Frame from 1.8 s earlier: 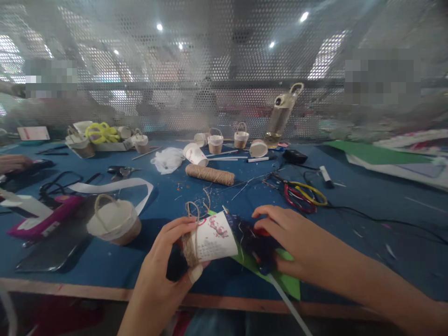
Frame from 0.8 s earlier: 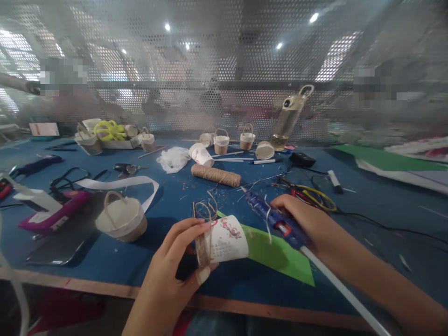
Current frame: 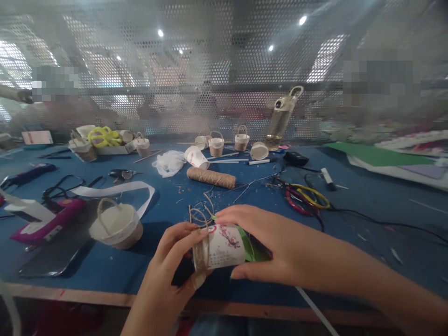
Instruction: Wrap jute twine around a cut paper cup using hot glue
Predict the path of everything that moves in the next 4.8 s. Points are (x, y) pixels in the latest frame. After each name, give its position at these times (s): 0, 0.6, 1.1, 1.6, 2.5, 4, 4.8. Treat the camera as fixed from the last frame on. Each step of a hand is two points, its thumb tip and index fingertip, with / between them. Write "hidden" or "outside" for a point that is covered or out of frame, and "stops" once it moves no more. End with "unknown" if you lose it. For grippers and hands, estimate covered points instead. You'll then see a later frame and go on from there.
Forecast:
printed white paper cup wrapped with twine: (220, 247) (213, 243) (209, 251) (207, 254) (202, 257) (205, 255) (207, 254)
blue hot glue gun: (270, 235) (271, 235) (271, 235) (271, 235) hidden (272, 244) (302, 260)
loose strand of jute twine: (204, 209) (202, 204) (202, 207) (206, 207) (220, 211) stops
left hand: (198, 259)/(206, 233) (204, 266)/(194, 229) (214, 282)/(197, 227) (214, 283)/(204, 232) (201, 271)/(203, 233) (206, 268)/(199, 225) (212, 272)/(204, 225)
right hand: (232, 281)/(214, 226) (213, 268)/(203, 210) (200, 279)/(198, 218) (201, 268)/(204, 234) (242, 246)/(240, 250) (290, 251)/(278, 233) (278, 243)/(285, 250)

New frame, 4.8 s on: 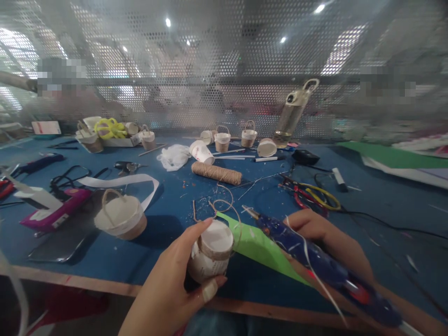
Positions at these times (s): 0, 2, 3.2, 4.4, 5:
printed white paper cup wrapped with twine: (211, 250) (205, 239) (204, 239) (208, 241) (210, 242)
blue hot glue gun: (316, 263) (291, 280) hidden (284, 219) (284, 219)
left hand: (215, 268)/(209, 220) (212, 248)/(205, 202) (210, 252)/(203, 205) (211, 254)/(211, 208) (213, 255)/(215, 213)
right hand: (287, 243)/(295, 251) (276, 243)/(282, 259) unknown

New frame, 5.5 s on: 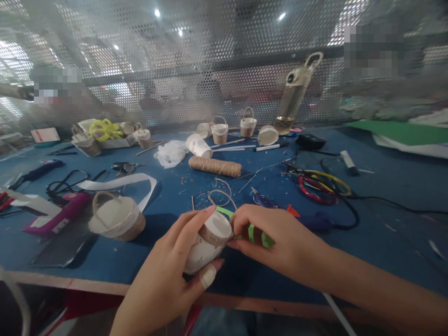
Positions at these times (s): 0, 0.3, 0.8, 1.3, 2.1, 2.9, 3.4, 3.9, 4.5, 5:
printed white paper cup wrapped with twine: (209, 240) (211, 239) (212, 234) (212, 233) (205, 227) (205, 232) stops
blue hot glue gun: (286, 211) (286, 211) (286, 211) (286, 211) (274, 218) (295, 233) (313, 246) (304, 274) (297, 267) (297, 272)
left hand: (210, 255)/(214, 210) (213, 250)/(218, 204) (218, 245)/(213, 204) (215, 241)/(214, 199) (204, 237)/(201, 196) (206, 243)/(202, 201) (204, 241)/(202, 203) stops
right hand: (230, 241)/(238, 239) (231, 241)/(232, 236) (230, 239)/(231, 233) (230, 239)/(233, 233) (289, 221)/(269, 215) unknown

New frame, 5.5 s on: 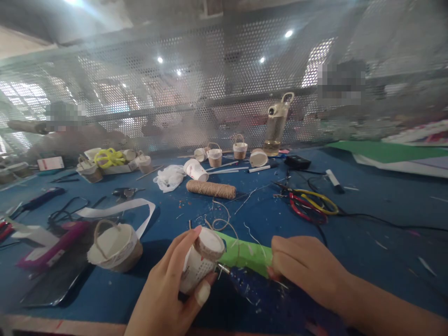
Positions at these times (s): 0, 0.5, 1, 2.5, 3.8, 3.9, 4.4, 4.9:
blue hot glue gun: (280, 301) (280, 301) (280, 302) (288, 301) (275, 244) (274, 241) (260, 241) (260, 230)
right hand: (274, 270)/(280, 285) (277, 261)/(281, 283) (277, 264)/(281, 285) (277, 268)/(282, 281) unknown

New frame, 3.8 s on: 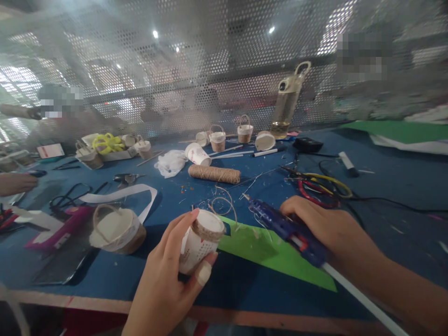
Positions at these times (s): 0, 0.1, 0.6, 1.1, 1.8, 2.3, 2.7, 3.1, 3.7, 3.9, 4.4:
blue hot glue gun: (284, 228) (283, 225) (268, 226) (270, 214) stops
left hand: (205, 248)/(198, 212) (205, 248)/(199, 212) (206, 252)/(202, 213) (207, 251)/(201, 214) (207, 250)/(202, 215) (209, 254)/(204, 218) (210, 254)/(206, 218) (210, 254)/(206, 217) (207, 251)/(203, 213) (208, 252)/(204, 213) (206, 249)/(202, 217)

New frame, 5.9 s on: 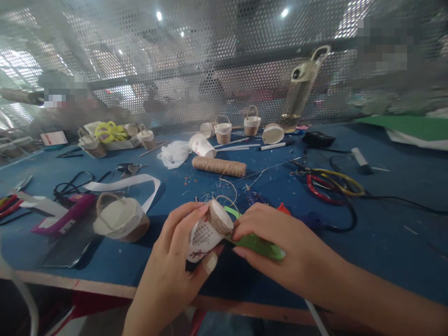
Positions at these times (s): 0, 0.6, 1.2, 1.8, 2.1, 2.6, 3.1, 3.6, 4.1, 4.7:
blue hot glue gun: (278, 211) (278, 211) (278, 211) (278, 211) (271, 222) (274, 221) (294, 236) (305, 232) (269, 242) (292, 240)
loose strand of jute twine: (226, 195) (227, 194) (227, 195) (229, 194) (227, 196) (227, 195) (227, 196) (228, 196) (224, 193) (233, 212)
left hand: (208, 241)/(207, 209) (209, 241)/(209, 207) (212, 242)/(209, 209) (211, 241)/(208, 209) (211, 243)/(208, 209) (209, 242)/(207, 211) (213, 244)/(214, 217) (213, 244)/(213, 218) (213, 245)/(209, 218) (218, 248)/(213, 221)
right hand: (238, 244)/(238, 248) (239, 243)/(238, 247) (240, 242)/(241, 247) (241, 245)/(236, 250) (282, 223)/(262, 218) (292, 229)/(277, 211) (306, 236)/(297, 233) (309, 227)/(296, 221) (245, 237)/(247, 225) (268, 232)/(258, 218)

